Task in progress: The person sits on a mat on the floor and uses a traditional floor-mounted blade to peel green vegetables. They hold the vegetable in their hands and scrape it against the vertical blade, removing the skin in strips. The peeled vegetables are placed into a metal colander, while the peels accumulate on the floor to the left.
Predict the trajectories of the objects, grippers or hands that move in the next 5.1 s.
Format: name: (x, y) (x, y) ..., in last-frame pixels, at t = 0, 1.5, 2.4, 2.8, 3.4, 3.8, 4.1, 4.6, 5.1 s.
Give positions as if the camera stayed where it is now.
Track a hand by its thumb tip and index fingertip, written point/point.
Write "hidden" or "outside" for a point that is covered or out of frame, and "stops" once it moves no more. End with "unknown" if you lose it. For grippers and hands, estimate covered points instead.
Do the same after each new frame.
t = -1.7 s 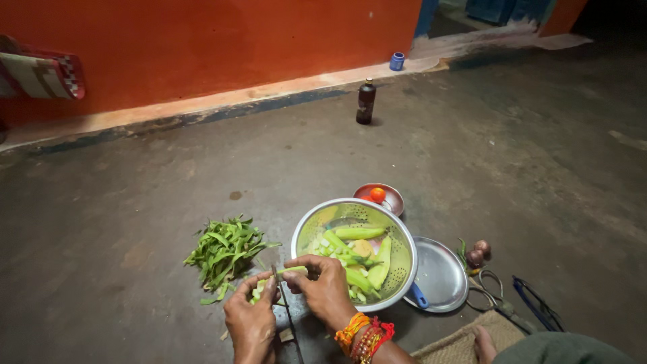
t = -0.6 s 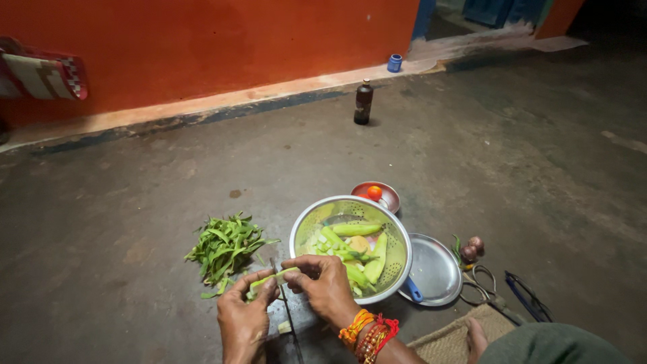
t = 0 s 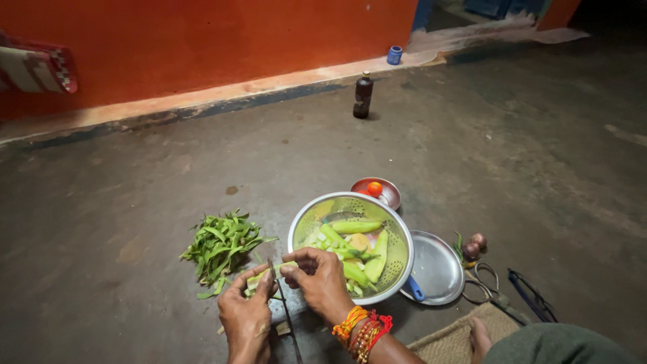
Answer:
short pale green gourd piece: (274, 272) (271, 277) (269, 280) (269, 279) (269, 278) (270, 279) (268, 279) (266, 278) (260, 280)

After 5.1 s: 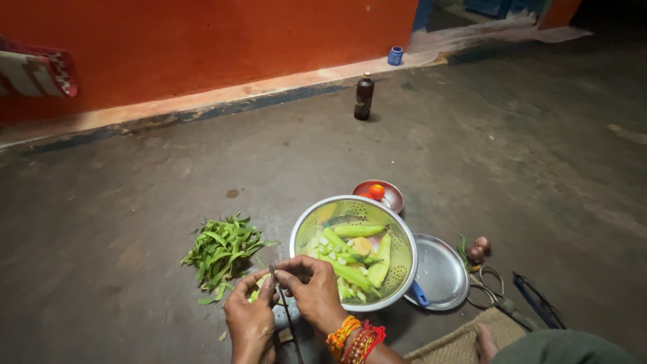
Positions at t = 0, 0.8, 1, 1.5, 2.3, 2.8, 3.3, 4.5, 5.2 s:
short pale green gourd piece: (260, 285) (300, 281) (310, 280) hidden hidden hidden hidden hidden hidden
long peeled green gourd: (350, 274) (350, 274) hidden hidden hidden (328, 252) (320, 257) (305, 272) (300, 272)
left hand: (272, 279)/(269, 273) (287, 292)/(293, 289) (301, 272)/(311, 272) (294, 237)/(311, 232) (309, 252)/(318, 248) (309, 285)/(305, 276) (292, 284)/(280, 296) (295, 296)/(277, 290) (288, 297)/(268, 287)
right hand: (278, 275)/(277, 272) (292, 284)/(294, 281) (311, 267)/(310, 267) (334, 241)/(328, 237) (342, 272)/(335, 256) (336, 240)/(343, 233) (332, 233)/(336, 227) (309, 257)/(318, 250) (298, 261)/(316, 246)

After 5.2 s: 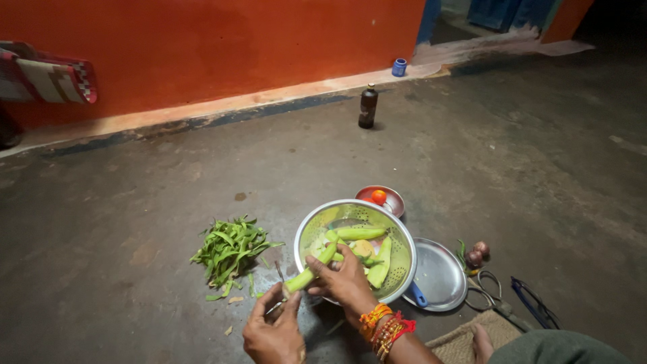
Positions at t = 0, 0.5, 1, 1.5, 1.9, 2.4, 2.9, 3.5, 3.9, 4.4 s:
long peeled green gourd: (311, 270) (312, 263) (313, 262) (315, 261) (315, 261) (316, 261) (317, 258) (317, 262) (314, 264) (310, 263)
left hand: (299, 294)/(279, 284) (286, 293)/(275, 278) (286, 290)/(277, 276) (286, 289)/(276, 275) (284, 288)/(276, 274) (285, 283)/(276, 268) (284, 280)/(275, 266) (277, 283)/(274, 270) (270, 297)/(271, 283) (266, 281)/(264, 275)
right hand: (309, 259)/(326, 246) (303, 266)/(312, 247) (300, 280)/(308, 258) (299, 277)/(309, 256) (299, 276)/(313, 259) (298, 273)/(315, 255) (298, 267)/(312, 255) (304, 271)/(318, 254) (311, 268)/(308, 257) (319, 269)/(307, 253)

